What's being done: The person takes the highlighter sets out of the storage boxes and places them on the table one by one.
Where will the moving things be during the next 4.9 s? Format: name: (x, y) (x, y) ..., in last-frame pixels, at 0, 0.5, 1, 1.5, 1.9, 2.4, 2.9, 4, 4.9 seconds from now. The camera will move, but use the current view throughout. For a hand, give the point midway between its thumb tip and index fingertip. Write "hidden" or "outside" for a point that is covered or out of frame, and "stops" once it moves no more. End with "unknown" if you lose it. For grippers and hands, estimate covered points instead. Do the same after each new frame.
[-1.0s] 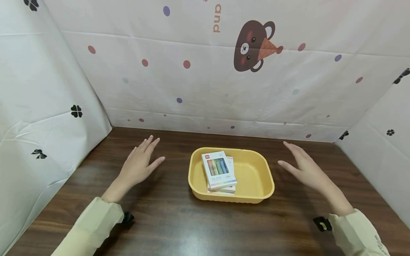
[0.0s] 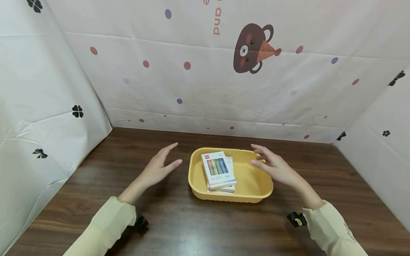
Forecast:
left hand: (180, 152) (185, 156) (191, 160) (194, 164) (195, 166) (199, 168) stops
right hand: (254, 154) (244, 159) (237, 163) (232, 168) (231, 172) (228, 175) (229, 176) (234, 178) (236, 175)

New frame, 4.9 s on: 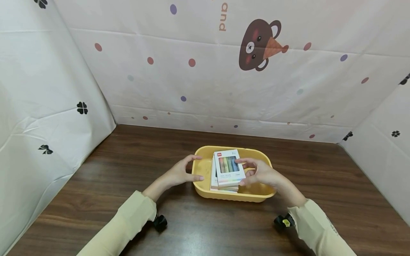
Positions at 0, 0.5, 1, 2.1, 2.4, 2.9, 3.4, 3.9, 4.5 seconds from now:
white highlighter box with colorful window: (229, 166) (230, 167) (232, 167) (241, 159) (243, 157) (248, 152) (254, 148) (258, 145) (265, 141)
right hand: (240, 174) (240, 173) (244, 172) (253, 166) (256, 163) (260, 159) (265, 154) (270, 150) (279, 148)

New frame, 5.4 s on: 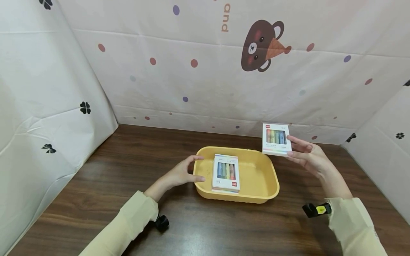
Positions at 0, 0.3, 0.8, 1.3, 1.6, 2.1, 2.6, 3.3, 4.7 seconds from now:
white highlighter box with colorful window: (277, 139) (279, 139) (282, 140) (282, 142) (281, 144) (281, 146) (279, 150) (279, 153) (279, 155)
right hand: (290, 146) (293, 146) (297, 146) (297, 148) (296, 150) (294, 151) (291, 152) (292, 156) (293, 160)

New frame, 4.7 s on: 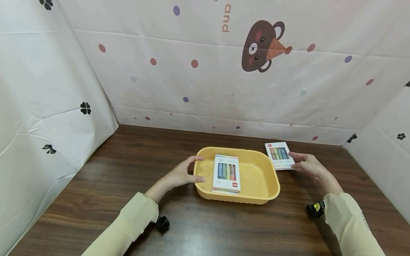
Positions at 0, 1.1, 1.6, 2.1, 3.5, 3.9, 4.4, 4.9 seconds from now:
right hand: (293, 161) (299, 160) (295, 159) (289, 157) (277, 165) (275, 167) stops

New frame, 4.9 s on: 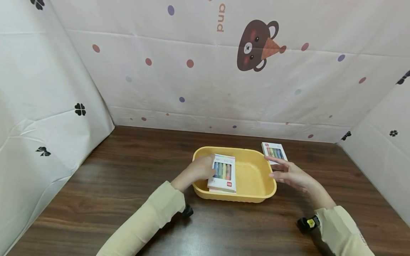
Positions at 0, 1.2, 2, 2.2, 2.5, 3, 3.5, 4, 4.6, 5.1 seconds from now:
white highlighter box with colorful window: (222, 173) (221, 171) (221, 170) (221, 170) (220, 168) (216, 165) (209, 162) (201, 158) (190, 160) (181, 162)
left hand: (216, 163) (219, 164) (218, 168) (217, 167) (216, 165) (210, 163) (202, 160) (192, 157) (181, 159) (171, 161)

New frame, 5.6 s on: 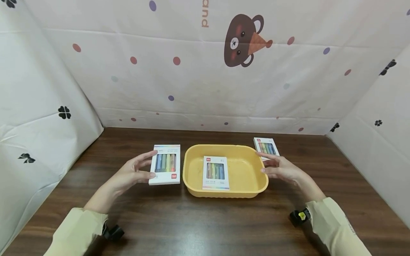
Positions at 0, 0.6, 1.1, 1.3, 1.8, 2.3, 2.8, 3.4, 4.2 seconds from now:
white highlighter box with colorful window: (165, 164) (162, 166) (161, 168) (162, 168) (162, 170) (163, 170) (164, 172) stops
left hand: (156, 164) (151, 166) (152, 167) (153, 167) (154, 168) (155, 169) (156, 170) (154, 173) (153, 166)

